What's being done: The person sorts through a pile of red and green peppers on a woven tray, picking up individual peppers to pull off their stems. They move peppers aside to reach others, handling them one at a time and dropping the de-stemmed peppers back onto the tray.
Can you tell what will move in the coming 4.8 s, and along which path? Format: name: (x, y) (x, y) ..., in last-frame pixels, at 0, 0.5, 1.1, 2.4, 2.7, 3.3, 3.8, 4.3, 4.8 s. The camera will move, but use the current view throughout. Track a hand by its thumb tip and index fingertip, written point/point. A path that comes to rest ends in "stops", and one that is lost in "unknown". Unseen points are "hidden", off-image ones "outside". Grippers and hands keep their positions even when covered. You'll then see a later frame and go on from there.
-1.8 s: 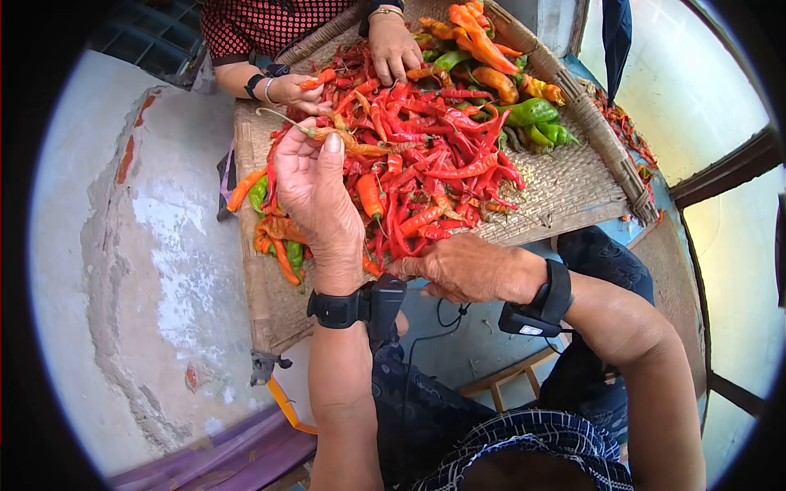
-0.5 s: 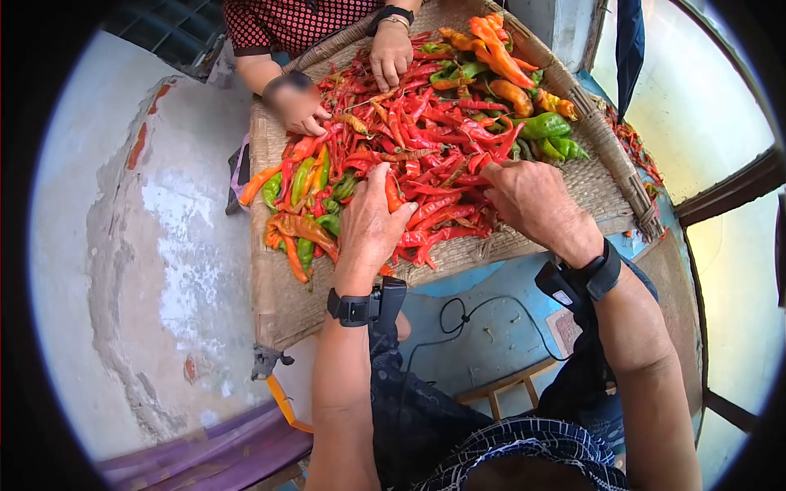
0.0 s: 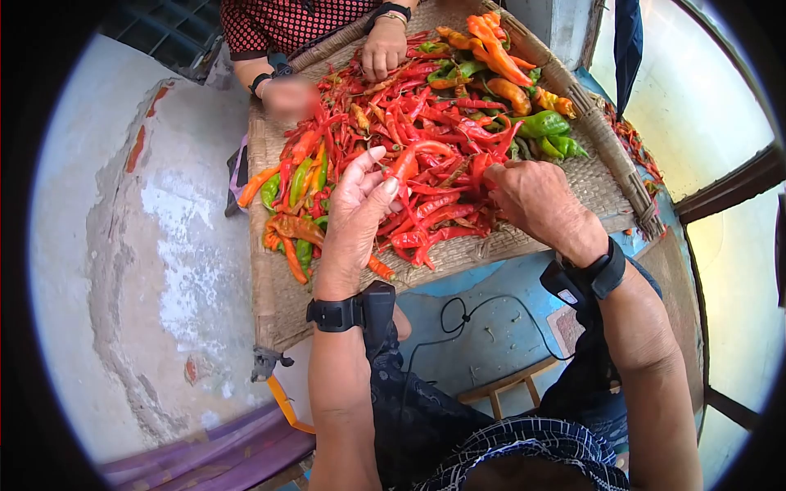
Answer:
large curved orange-red pepper: (413, 153) (326, 95) (304, 146) stops
plump orange-red pepper: (435, 205) (435, 205) (435, 205) (458, 115) (454, 121) stops
long red pepper: hidden hidden hidden hidden hidden (430, 166) (354, 137) (412, 154) hidden
left hand: (396, 180)/(384, 151) (313, 128)/(305, 120) (469, 235)/(463, 227) (416, 179)/(406, 169) (414, 190)/(413, 186) (414, 181)/(406, 170) (344, 134)/(343, 132) (408, 155)/(409, 154) (342, 142)/(325, 126)
right hand: (498, 192)/(503, 183) (508, 193)/(513, 186) (505, 187)/(509, 182) (497, 190)/(501, 182) (498, 189)/(502, 183) (492, 192)/(497, 186) (490, 198)/(493, 193) (455, 211)/(457, 191) (469, 204)/(470, 190)

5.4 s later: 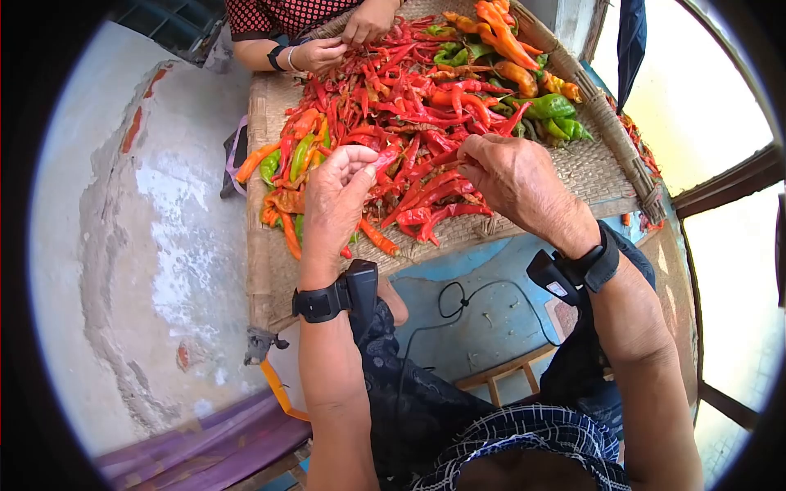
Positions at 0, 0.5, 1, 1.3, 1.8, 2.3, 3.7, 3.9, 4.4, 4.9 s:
small glossy red pepper: (384, 160) (340, 163) hidden hidden hidden hidden hidden hidden hidden hidden
short red pepper: hidden hidden (357, 172) (335, 74) hidden hidden hidden hidden hidden hidden
curved red pepper: hidden hidden hidden hidden hidden hidden (382, 179) (371, 166) hidden hidden
left hand: (373, 164)/(377, 158) (302, 138)/(302, 124) (356, 163)/(357, 161) (336, 110)/(332, 95) (386, 174)/(383, 175) (365, 190)/(355, 189) (364, 180)/(354, 172) (369, 187)/(362, 190) (363, 166)/(360, 169) (369, 238)/(372, 223)
right hand: (466, 174)/(475, 163) (443, 155)/(451, 144) (476, 160)/(482, 149) (488, 162)/(496, 154) (490, 163)/(503, 153) (486, 164)/(490, 153) (493, 175)/(492, 159) (496, 174)/(495, 159) (492, 176)/(494, 167) (489, 178)/(491, 168)

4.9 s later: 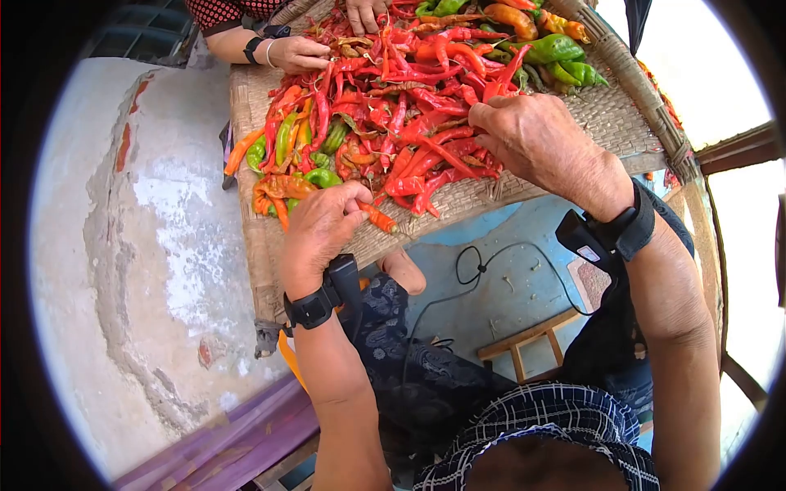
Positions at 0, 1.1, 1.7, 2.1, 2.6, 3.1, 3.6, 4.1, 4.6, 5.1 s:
small orange pepper: hidden (363, 159) (307, 90) (332, 62) (332, 62) (332, 62) (332, 62) (332, 62) hidden hidden
tapered orange pepper: (378, 217) (298, 93) (298, 93) (298, 93) (298, 93) (298, 93) (298, 93) (298, 93) hidden hidden
smooth red pepper: hidden hidden hidden hidden (451, 137) (445, 104) hidden hidden hidden hidden
pointed red pepper: hidden hidden hidden hidden hidden hidden (408, 173) (426, 144) (332, 32) hidden
left hand: (361, 216)/(364, 199) (354, 163)/(349, 153) (280, 113)/(276, 98) (404, 139)/(400, 136) (427, 127)/(426, 117) (409, 104)/(405, 104) (359, 129)/(352, 119) (398, 156)/(397, 143) (308, 110)/(310, 103) (360, 131)/(363, 137)
right hand: (487, 136)/(488, 124) (489, 134)/(492, 123) (487, 144)/(490, 126) (476, 140)/(487, 125) (488, 104)/(500, 97) (522, 128)/(528, 128) (519, 135)/(524, 130) (517, 133)/(523, 132) (520, 139)/(525, 139) (519, 141)/(524, 138)

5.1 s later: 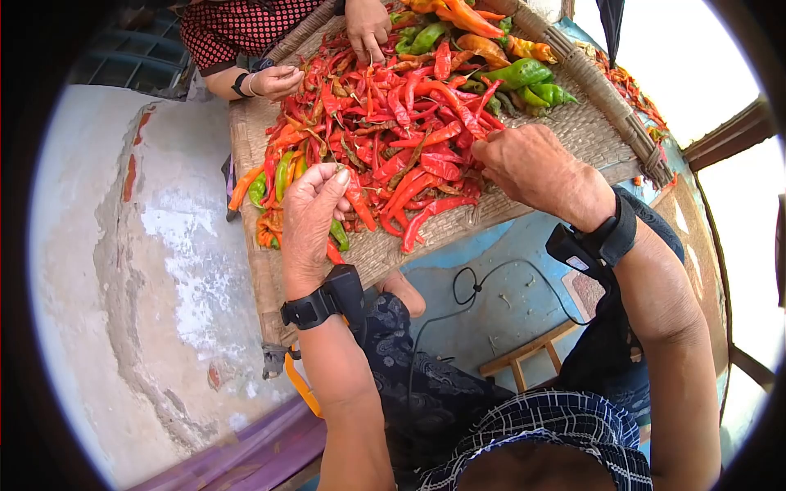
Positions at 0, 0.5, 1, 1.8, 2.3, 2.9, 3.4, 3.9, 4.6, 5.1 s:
broad red pepper: (393, 166) (380, 145) (367, 125) hidden hidden hidden hidden hidden hidden hidden
slender orange-red pepper: (436, 135) (436, 135) (436, 135) (436, 135) (436, 135) (436, 135) (450, 128) (307, 109) hidden hidden
long tapered red pepper: hidden hidden hidden hidden hidden hidden hidden (414, 163) (407, 128) hidden
left hand: (347, 171)/(351, 175) (399, 151)/(379, 118) (359, 129)/(366, 130) (383, 157)/(378, 165) (375, 134)/(376, 139) (404, 135)/(402, 130) (438, 143)/(434, 126) (293, 122)/(277, 117) (400, 162)/(393, 161) (383, 160)/(382, 152)
right hand: (492, 167)/(496, 164) (458, 160)/(474, 150) (457, 121)/(455, 109) (462, 140)/(465, 134) (465, 140)/(468, 134) (481, 119)/(485, 116) (477, 116)/(482, 112) (480, 123)/(485, 118) (465, 142)/(474, 136) (474, 145)/(483, 138)

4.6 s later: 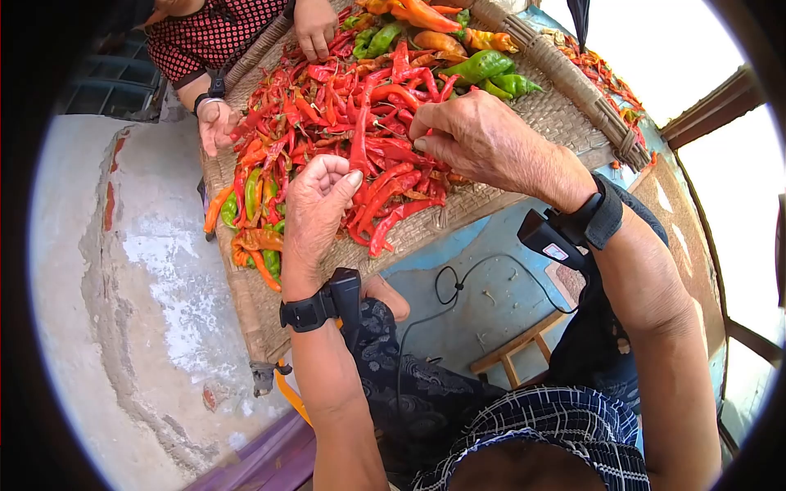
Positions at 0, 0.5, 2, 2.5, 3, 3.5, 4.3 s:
left hand: (359, 172)/(353, 171) (344, 170)/(344, 162) (306, 165)/(310, 162) (385, 197)/(367, 181) (330, 171)/(331, 166) (320, 180)/(325, 181) (310, 189)/(313, 181)
right hand: (422, 145)/(431, 138) (432, 147)/(441, 139) (444, 161)/(455, 151) (432, 166)/(440, 157) (444, 169)/(456, 161) (445, 171)/(457, 165) (451, 173)/(460, 168)

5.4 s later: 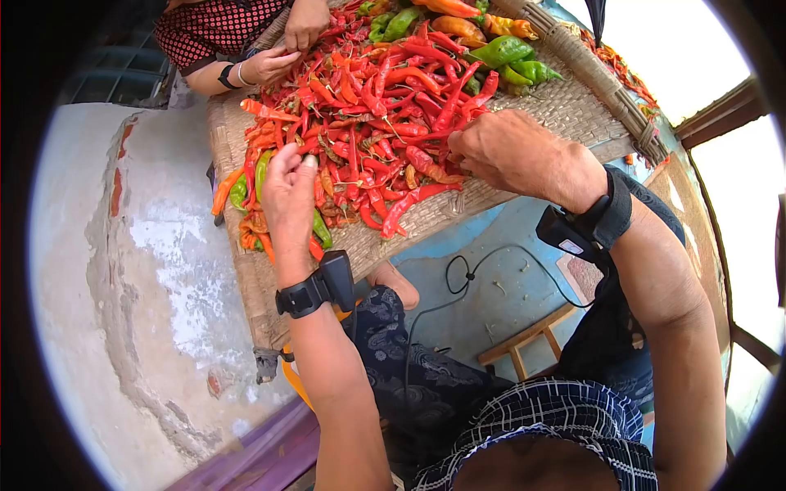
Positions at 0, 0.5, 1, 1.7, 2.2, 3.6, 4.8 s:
slim red pepper: hidden (321, 130) (278, 101) hidden hidden hidden hidden
thin curved red pepper: hidden hidden hidden (381, 140) (406, 118) hidden hidden
small pale red pepper: hidden hidden hidden (454, 170) (454, 170) (516, 263) (418, 99)
left hand: (298, 154)/(290, 148) (331, 158)/(326, 159) (286, 136)/(286, 126) (349, 174)/(347, 162) (419, 168)/(416, 160) (350, 156)/(354, 154) (371, 186)/(367, 187)
right hand: (472, 159)/(477, 154) (478, 154)/(481, 151) (472, 155)/(477, 154) (463, 152)/(467, 145) (412, 163)/(418, 146) (521, 275)/(523, 275) (407, 124)/(411, 130)

